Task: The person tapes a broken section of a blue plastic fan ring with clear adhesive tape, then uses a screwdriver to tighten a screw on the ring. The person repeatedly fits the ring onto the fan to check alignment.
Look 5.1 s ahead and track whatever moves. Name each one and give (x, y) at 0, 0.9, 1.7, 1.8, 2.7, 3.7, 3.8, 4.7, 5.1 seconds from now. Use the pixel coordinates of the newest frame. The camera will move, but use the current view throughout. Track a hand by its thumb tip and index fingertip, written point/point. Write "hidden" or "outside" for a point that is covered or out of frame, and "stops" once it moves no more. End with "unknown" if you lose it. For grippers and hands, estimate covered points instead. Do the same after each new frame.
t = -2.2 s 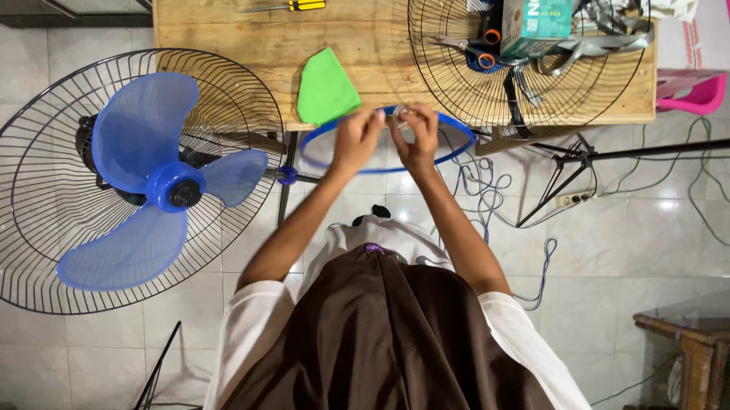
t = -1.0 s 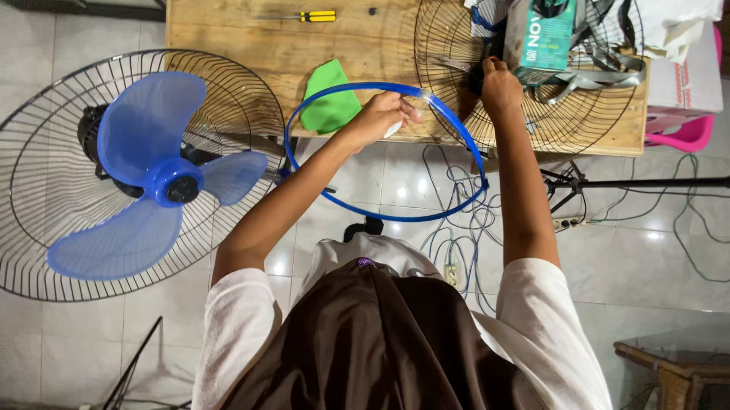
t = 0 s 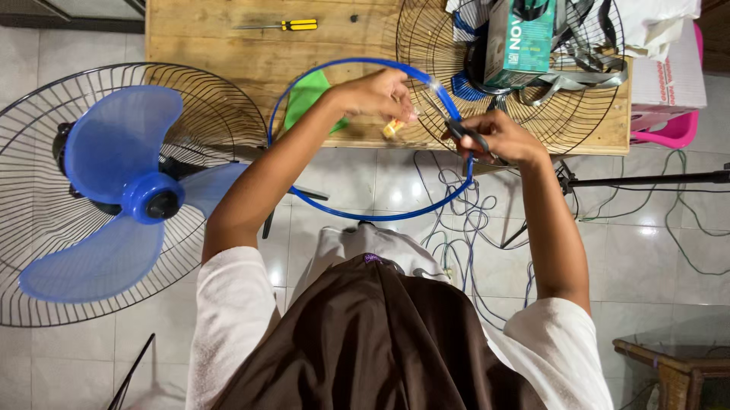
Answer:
blue plastic fan ring: (371, 139) (380, 119) (390, 120) (390, 118) (384, 121) (390, 143) (397, 139) (389, 170) (394, 162)
small roll of clear tape: (394, 128) (386, 91) (382, 87) (383, 86) (384, 87) (395, 113) (383, 96) (376, 66) (376, 66)
orange and black scissors: (459, 129) (471, 116) (470, 82) stops
left hand: (413, 120)/(423, 90) (407, 85)/(430, 44) (404, 83)/(431, 32) (405, 83)/(430, 33) (405, 80)/(434, 29) (404, 97)/(414, 89) (392, 72)/(386, 76) (395, 110)/(420, 92) (407, 135)/(424, 111)
right hand: (459, 144)/(455, 144) (467, 133)/(462, 112) (469, 30)/(469, 29) (458, 32)/(464, 31) (449, 42)/(461, 33) (462, 66)/(457, 91) (468, 58)/(456, 80) (468, 99)/(457, 92) (445, 121)/(447, 116)

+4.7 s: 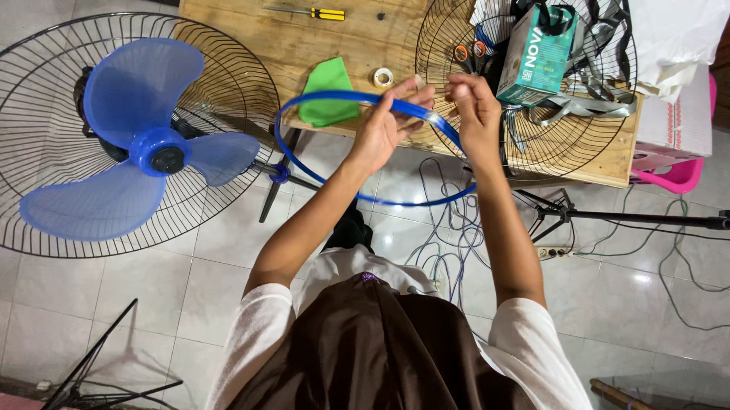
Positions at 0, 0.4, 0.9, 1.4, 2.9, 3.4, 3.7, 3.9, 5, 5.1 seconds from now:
blue plastic fan ring: (376, 149) (382, 143) (390, 191) (319, 219) (90, 177) (98, 135) (101, 134) (102, 131) (121, 106) (126, 107)
left hand: (388, 89)/(416, 78) (397, 116)/(418, 98) (375, 149)/(396, 148) (340, 247)/(351, 236) outside outside outside outside (103, 218)/(100, 219) (110, 217)/(118, 216)
right hand: (458, 85)/(448, 78) (434, 106)/(436, 101) (444, 100)/(449, 94) (370, 224)/(371, 210) (199, 52)/(192, 24) (201, 23)/(193, 13) (198, 29)/(194, 17) (203, 32)/(201, 23) (212, 46)/(224, 47) (213, 48)/(228, 47)

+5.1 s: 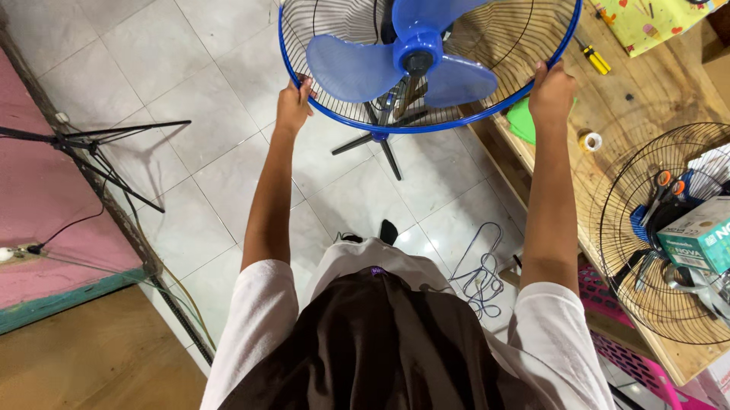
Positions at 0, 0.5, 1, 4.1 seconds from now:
blue plastic fan ring: (429, 25) (424, 44) (419, 54) (426, 49)
left hand: (310, 78)/(310, 81) (315, 73)/(309, 73) (334, 92)/(337, 78) (293, 16)/(289, 13)
right hand: (539, 59)/(545, 69) (523, 68)/(527, 75) (509, 78)/(509, 81) (559, 49)/(568, 41)

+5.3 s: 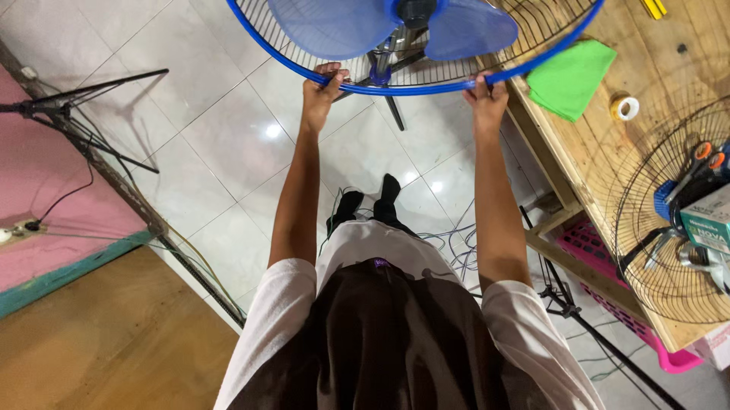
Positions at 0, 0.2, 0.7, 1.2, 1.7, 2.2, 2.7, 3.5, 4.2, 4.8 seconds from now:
blue plastic fan ring: (415, 17) (404, 13) (419, 74) (512, 158) (580, 220) (592, 200) (622, 228) (684, 301) (648, 315) (681, 291)
yellow-handled screwdriver: (652, 6) (652, 6) (652, 6) (652, 6) (652, 6) (652, 6) (682, 68) outside outside outside
left hand: (342, 72)/(339, 64) (330, 64)/(327, 55) (334, 104)/(356, 55) (526, 124)/(566, 122) (559, 124)/(581, 142) (638, 188)/(649, 178) (684, 182)/(692, 180) (721, 279)/outside (710, 301)/(716, 304) (705, 310)/(710, 314)
right hand: (479, 70)/(481, 68) (484, 66)/(491, 57) (531, 132)/(528, 126) (547, 223)/(586, 213) outside (685, 94)/(702, 71) (714, 106)/(722, 90) outside outside outside

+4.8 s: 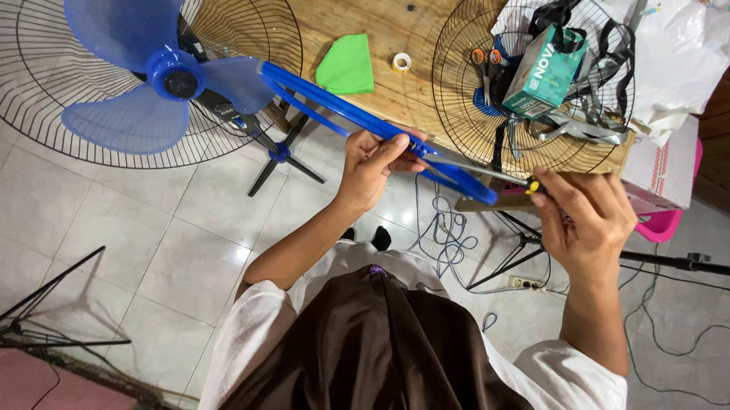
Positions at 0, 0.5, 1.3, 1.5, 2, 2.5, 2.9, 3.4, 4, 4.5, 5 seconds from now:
blue plastic fan ring: (379, 134) (365, 158) (365, 162) (385, 162) (378, 152) (392, 150) (384, 156) (382, 140) (392, 163) (423, 159) (408, 169)
yellow-handled screwdriver: (521, 182) (523, 175) (504, 181) (504, 183) (503, 182) (502, 181) (504, 185) (506, 185) (507, 192) stops
left hand: (402, 135)/(418, 134) (406, 136)/(416, 138) (405, 129)/(417, 132) (404, 128)/(416, 132) (405, 130)/(416, 131) (405, 131)/(417, 132) (410, 128)/(422, 129) (410, 128)/(423, 129) (429, 158)/(437, 146) (432, 160)/(440, 146) (437, 157)/(444, 144)
right hand: (535, 186)/(543, 169) (534, 181)/(545, 168) (511, 186)/(521, 174) (511, 185)/(513, 181) (505, 187)/(520, 175) (501, 191)/(518, 196) (513, 193)/(520, 181) (505, 194)/(522, 180) (520, 190)/(521, 186) (503, 206)/(532, 194) (503, 200)/(526, 191)

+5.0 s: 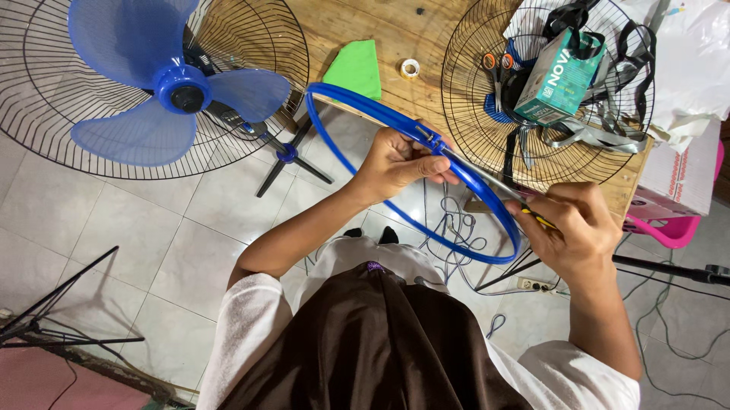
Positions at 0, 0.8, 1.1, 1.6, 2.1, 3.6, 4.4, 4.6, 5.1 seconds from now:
blue plastic fan ring: (413, 173) (420, 169) (419, 167) (416, 169) (418, 168) (411, 161) (417, 164) (418, 166) (413, 158)
yellow-handled screwdriver: (518, 199) (523, 195) (517, 192) (516, 184) (514, 183) (508, 168) (509, 165) stops
left hand: (443, 162)/(450, 148) (443, 158)/(449, 145) (436, 155)/(441, 143) (434, 157)/(438, 143) (434, 157)/(441, 144) (429, 142)/(433, 129) (433, 137)/(433, 127) (432, 139)/(433, 128) (431, 146)/(432, 131)
right hand: (510, 205)/(533, 196) (528, 201)/(536, 189) (510, 198)/(530, 192) (507, 189)/(527, 180) (506, 188)/(525, 178) (505, 173)/(511, 159) (511, 171)/(517, 161) (503, 175)/(520, 160) (512, 175)/(514, 157)

